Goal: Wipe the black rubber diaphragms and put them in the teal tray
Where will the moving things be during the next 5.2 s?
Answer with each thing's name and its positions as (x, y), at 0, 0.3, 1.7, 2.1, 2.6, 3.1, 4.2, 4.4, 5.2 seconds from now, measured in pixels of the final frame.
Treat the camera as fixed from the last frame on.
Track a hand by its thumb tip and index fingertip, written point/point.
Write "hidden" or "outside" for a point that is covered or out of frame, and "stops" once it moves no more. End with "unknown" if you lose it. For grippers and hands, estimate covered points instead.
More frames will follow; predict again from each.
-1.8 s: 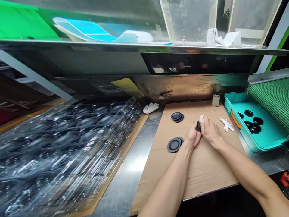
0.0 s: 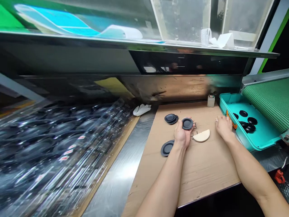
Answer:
black rubber diaphragm: (187, 124) (193, 126) (199, 133) (200, 132) (195, 130) (196, 131) (193, 127) (197, 124) (192, 125)
cream half-round sponge: (202, 136) (202, 136) (202, 136) (202, 136) (202, 136) (202, 136) (203, 124) (196, 131) (210, 123)
small white cloth: (218, 119) (205, 124) (200, 126) (200, 125) (205, 123) (201, 126) (226, 126) stops
left hand: (180, 120)/(187, 118) (186, 120)/(194, 118) (197, 125)/(204, 128) (198, 126)/(204, 130) (192, 125)/(201, 125) (195, 126)/(201, 127) (189, 123)/(196, 121) (193, 123)/(200, 122) (187, 122)/(194, 117)
right hand: (216, 120)/(218, 120) (202, 123)/(201, 120) (200, 127)/(199, 127) (201, 127)/(201, 129) (205, 123)/(203, 124) (202, 126)/(200, 127) (204, 125)/(204, 120) (195, 133)/(195, 127) (210, 124)/(212, 121)

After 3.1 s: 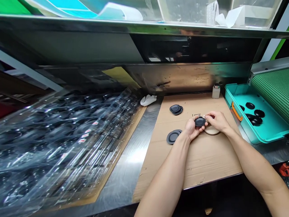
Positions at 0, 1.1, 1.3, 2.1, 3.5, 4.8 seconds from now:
black rubber diaphragm: (200, 122) (198, 118) (202, 115) (197, 116) (204, 118) (173, 134)
cream half-round sponge: (212, 131) (209, 113) (199, 120) (215, 113) (213, 113) (211, 120)
small white cloth: (205, 117) (231, 120) stops
left hand: (199, 117)/(206, 118) (194, 114)/(200, 112) (197, 114)/(204, 113) (191, 112)/(199, 107) (210, 120)/(200, 104) (180, 137)/(176, 124)
right hand: (206, 117)/(205, 118) (208, 116)/(209, 111) (199, 124)/(199, 118) (215, 116)/(217, 113) (213, 117)/(216, 113) (214, 117)/(215, 119)

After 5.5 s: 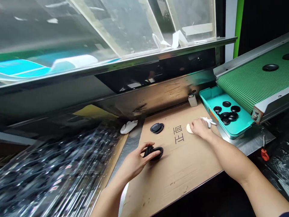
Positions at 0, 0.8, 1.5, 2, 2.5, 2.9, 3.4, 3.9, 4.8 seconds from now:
black rubber diaphragm: (149, 151) (159, 151) hidden hidden (147, 160) stops
black rubber diaphragm: hidden hidden (221, 109) (217, 106) (193, 112) (169, 128) (170, 129) (171, 132) (174, 131)
stack of black rubber diaphragms: (154, 153) (161, 152) (154, 156) (148, 159) stops
cream half-round sponge: (190, 128) (191, 128) hidden hidden hidden (187, 117) (172, 131) (175, 129) (181, 127)
left hand: (159, 151)/(155, 146) (167, 155)/(166, 142) (212, 117)/(212, 110) (216, 106)/(215, 107) (190, 112)/(192, 112) (173, 127)/(164, 132) (165, 124)/(171, 125) (168, 127)/(174, 122) (169, 125)/(177, 121)

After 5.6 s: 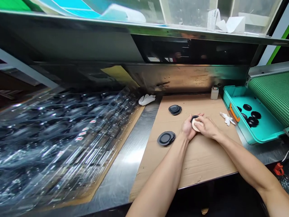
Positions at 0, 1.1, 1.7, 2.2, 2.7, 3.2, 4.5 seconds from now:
cream half-round sponge: (196, 125) (196, 123) (207, 122) (211, 122) (210, 123) (209, 124) (209, 121)
small white cloth: (228, 119) (228, 119) (228, 119) (219, 113) (198, 116) hidden (222, 120)
left hand: (193, 114)/(201, 113) (194, 115)/(202, 116) (188, 114)/(197, 111) (187, 115)/(197, 113) (192, 113)/(202, 115) (206, 119)/(192, 107) (173, 136)/(171, 129)
right hand: (198, 122)/(197, 120) (199, 119)/(201, 118) (208, 116)/(210, 118) (219, 114)/(221, 114) (198, 120)/(195, 120) (209, 116)/(210, 114) (245, 154)/(242, 146)

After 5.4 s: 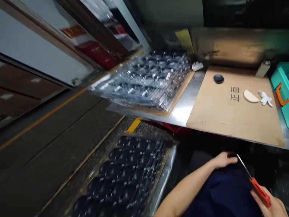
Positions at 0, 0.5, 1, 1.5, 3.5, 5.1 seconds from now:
stack of black rubber diaphragms: (232, 156) (228, 156) (227, 158) (230, 161) outside hidden
orange air blow gun: (259, 190) (250, 190) (247, 184) (253, 186) hidden outside
left hand: (238, 159)/(236, 155) (234, 160)/(233, 153) (228, 149)/(229, 153) (235, 167)/(234, 158) (70, 216)/outside unknown
right hand: (254, 192)/(254, 187) (250, 195)/(256, 202) (249, 191)/(256, 199) (253, 192)/(262, 200) unknown

